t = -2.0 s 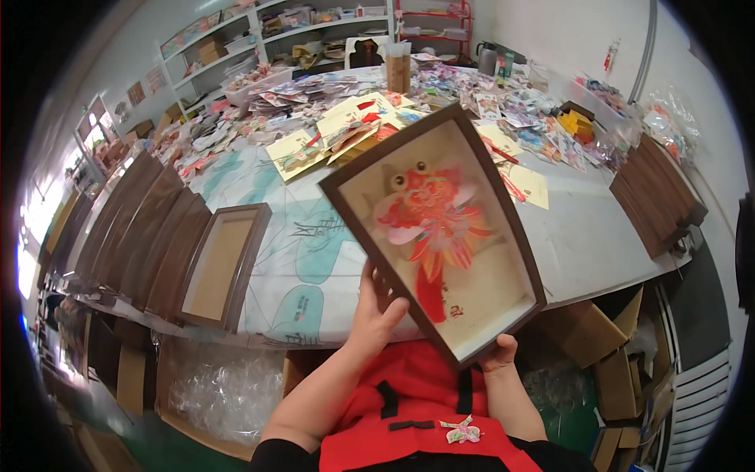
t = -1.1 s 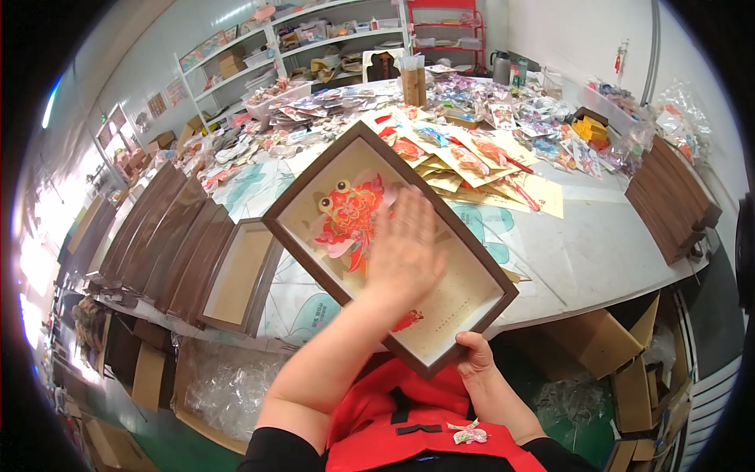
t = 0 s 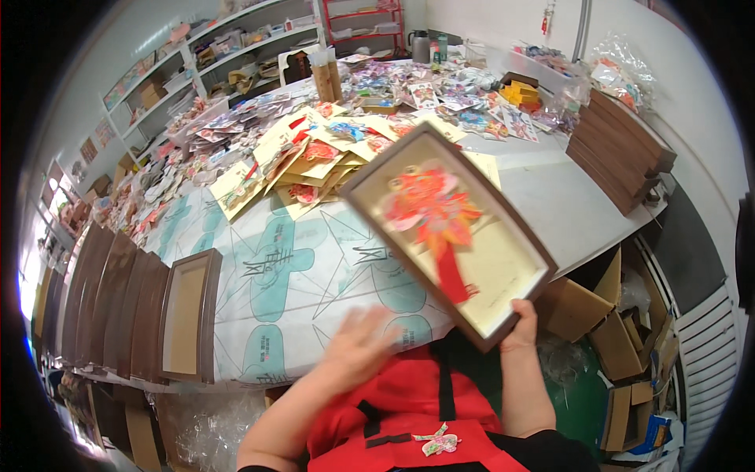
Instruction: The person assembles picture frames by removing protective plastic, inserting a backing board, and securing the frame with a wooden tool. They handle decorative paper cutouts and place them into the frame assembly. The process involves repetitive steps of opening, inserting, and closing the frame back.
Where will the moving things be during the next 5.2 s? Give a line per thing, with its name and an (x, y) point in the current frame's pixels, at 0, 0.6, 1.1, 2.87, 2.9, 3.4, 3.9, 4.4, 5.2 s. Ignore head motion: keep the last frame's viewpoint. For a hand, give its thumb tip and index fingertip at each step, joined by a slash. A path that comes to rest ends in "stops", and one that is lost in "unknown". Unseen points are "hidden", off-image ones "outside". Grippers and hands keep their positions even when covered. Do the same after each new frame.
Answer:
brown picture frame with red goldfish artwork: (448, 234) (562, 217) (557, 205) (550, 213) stops
empty brown picture frame with black backing: (191, 315) (191, 315) (185, 329) (300, 304) (303, 303) (320, 305) (336, 307) (321, 308) (323, 307)
clear plastic wrap: hidden hidden (189, 327) (312, 301) (314, 300) (326, 304) (333, 308) stops
long thin rod with blade tip: hidden hidden hidden (513, 225) (512, 228) (545, 246) (450, 246) (350, 288) (391, 294)
left hand: (382, 352)/(399, 326) (185, 367)/(186, 372) (197, 374)/(195, 375) (292, 381)/(280, 369) (292, 381)/(286, 370) (363, 376)/(362, 357) (284, 357)/(267, 343) (313, 370)/(281, 343) (311, 370)/(280, 343)
right hand: (514, 302)/(506, 277) (595, 248)/(589, 246) (598, 239)/(587, 244) (506, 244)/(499, 251) (502, 246)/(493, 253) (477, 237)/(467, 244) (415, 233)/(406, 236) (317, 340)/(317, 346) (338, 342)/(339, 344)

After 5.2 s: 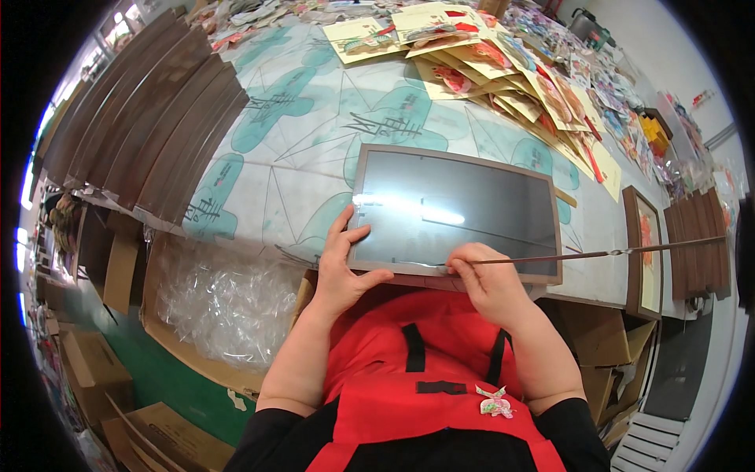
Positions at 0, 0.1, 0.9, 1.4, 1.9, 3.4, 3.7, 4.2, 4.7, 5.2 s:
empty brown picture frame with black backing: (458, 214) (460, 215) (464, 216) (467, 217) (461, 215) (448, 227) stops
clear plastic wrap: (458, 214) (460, 215) (463, 220) (465, 226) (460, 219) (432, 232) (430, 234) stops
long thin rod with blade tip: (590, 255) (603, 258) (593, 228) (597, 238) (597, 238) hidden hidden hidden hidden hidden
left hand: (390, 274)/(367, 227) (389, 274)/(366, 228) (415, 254)/(411, 211) (423, 257)/(431, 230) (474, 275)/(483, 238) (346, 290)/(342, 255) (364, 297)/(362, 288) (372, 300)/(369, 274) (379, 299)/(380, 282) (355, 307)/(358, 306)
right hand: (458, 261)/(454, 264) (485, 265)/(481, 269) (588, 252)/(593, 244) (484, 286)/(495, 256) (520, 259)/(542, 234) (528, 264)/(532, 247) (458, 295)/(465, 266) (454, 296)/(455, 270) (425, 300)/(427, 295) (428, 305)/(428, 302)

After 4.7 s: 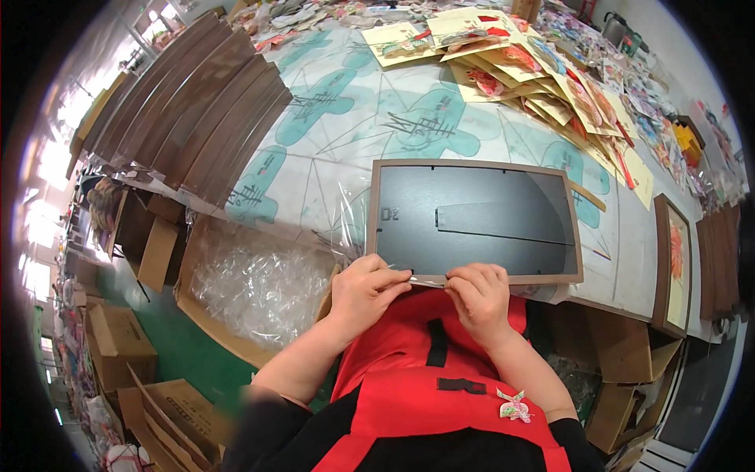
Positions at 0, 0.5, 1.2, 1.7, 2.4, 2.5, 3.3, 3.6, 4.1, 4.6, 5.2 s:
empty brown picture frame with black backing: (475, 223) (475, 222) (475, 222) (472, 223) (473, 200) (481, 184) (643, 160) (669, 157) (613, 146) (461, 199) (466, 203)
clear plastic wrap: (455, 229) (454, 230) (452, 230) (448, 236) (456, 223) (449, 205) (504, 189) (400, 184) (261, 236) (265, 283) (276, 278)
left hand: (405, 286)/(408, 270) (382, 292)/(385, 290) (393, 286)/(396, 272) (388, 298)/(387, 294) (414, 273)/(419, 260) (430, 262)/(441, 246) (422, 240)/(417, 240) (309, 247)/(308, 245) (258, 265)/(237, 244) (331, 298)/(319, 276) (289, 249)/(288, 234)
right hand: (450, 290)/(451, 285) (453, 296)/(452, 292) (442, 291)/(440, 287) (444, 295)/(448, 289) (465, 279)/(485, 232) (480, 269)/(520, 217) (638, 221)/(652, 210) (697, 216)/(692, 204) (597, 249)/(629, 228) (480, 262)/(479, 242) (476, 261)/(474, 247)

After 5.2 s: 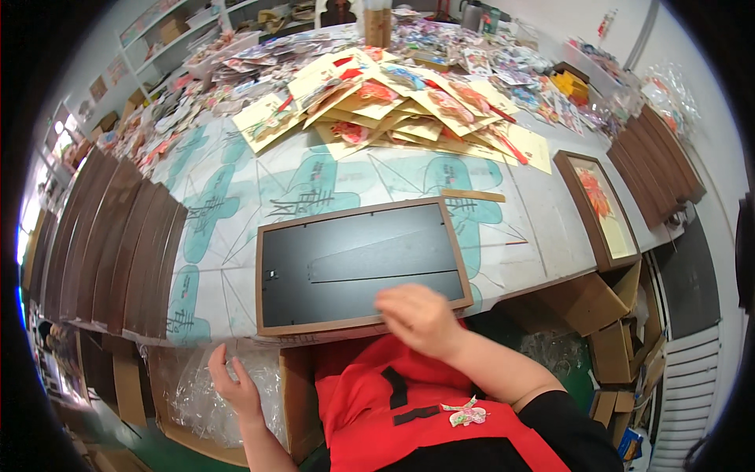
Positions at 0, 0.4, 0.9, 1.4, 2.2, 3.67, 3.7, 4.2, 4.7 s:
empty brown picture frame with black backing: (360, 265) (365, 262) (343, 272) (343, 265) stops
flat wooden tool: (472, 195) (472, 194) (482, 185) (312, 308) (302, 312) (302, 311) (302, 310) (300, 311) (291, 318)
left hand: (233, 360)/(226, 347) (374, 330)/(372, 312) (356, 330)/(348, 308) (301, 331)/(286, 307) (305, 331)/(294, 307) (305, 331)/(297, 307) (305, 331)/(298, 307) (304, 330)/(297, 309) (305, 332)/(296, 314)
right hand: (391, 313)/(382, 303) (482, 207)/(483, 190) (492, 193)/(489, 192) (336, 298)/(325, 292) (330, 302)/(315, 299) (331, 300)/(321, 297) (330, 299)/(320, 297) (330, 301)/(318, 298) (327, 303)/(313, 301)

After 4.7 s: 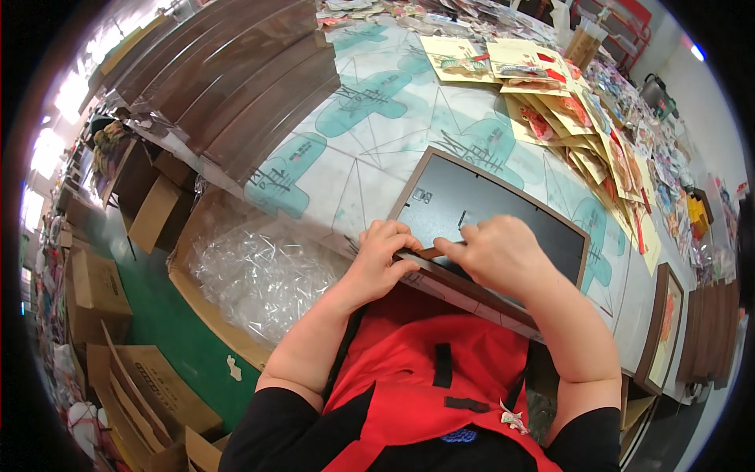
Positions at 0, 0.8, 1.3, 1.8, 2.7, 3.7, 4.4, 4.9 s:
flat wooden tool: (436, 251) (427, 213) (420, 215) (483, 190) (537, 223) (529, 301) (525, 300) (523, 315)
left hand: (414, 269)/(418, 248) (402, 224)/(399, 196) (402, 222)/(401, 194) (400, 224)/(400, 196) (396, 223)/(398, 195) (497, 309)/(516, 274) (504, 312)/(516, 288) (503, 312)/(508, 299)
right hand: (464, 258)/(451, 247) (447, 227)/(435, 210) (439, 232)/(430, 211) (493, 210)/(487, 188) (544, 244)/(543, 224) (538, 307)/(544, 311) (535, 307)/(540, 310) (538, 323)/(544, 321)

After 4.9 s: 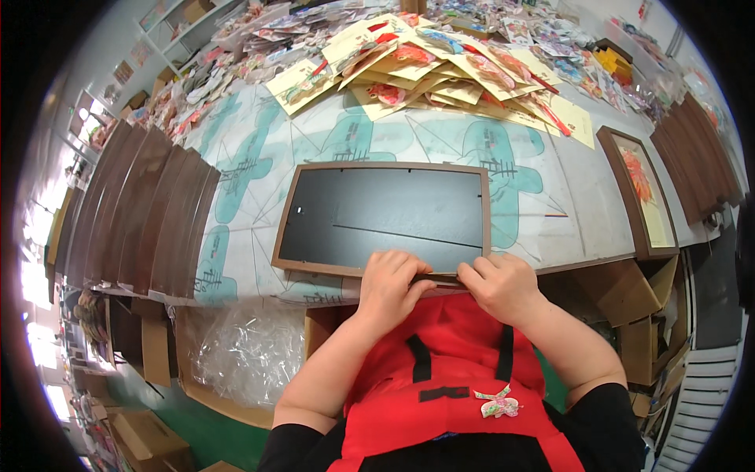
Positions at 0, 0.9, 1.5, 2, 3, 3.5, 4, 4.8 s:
empty brown picture frame with black backing: (385, 221) (366, 216) (366, 215) (376, 217) (383, 218) (393, 219) (397, 207) (397, 218)
flat wooden tool: (448, 277) (465, 248) (450, 251) (460, 272) (523, 212) (524, 204) (423, 249) (421, 206)
left hand: (431, 285)/(425, 272) (439, 289)/(432, 248) (443, 281)/(436, 256) (444, 292)/(441, 275) (349, 269)/(328, 245) (366, 276)/(347, 249) (427, 255)/(427, 232) (421, 202)/(417, 222)
right hand: (471, 276)/(474, 271) (476, 249)/(482, 248) (449, 251)/(468, 242) (468, 267)/(480, 262) (535, 219)/(537, 207) (536, 215)/(536, 205) (447, 264)/(451, 250) (475, 235)/(471, 218)

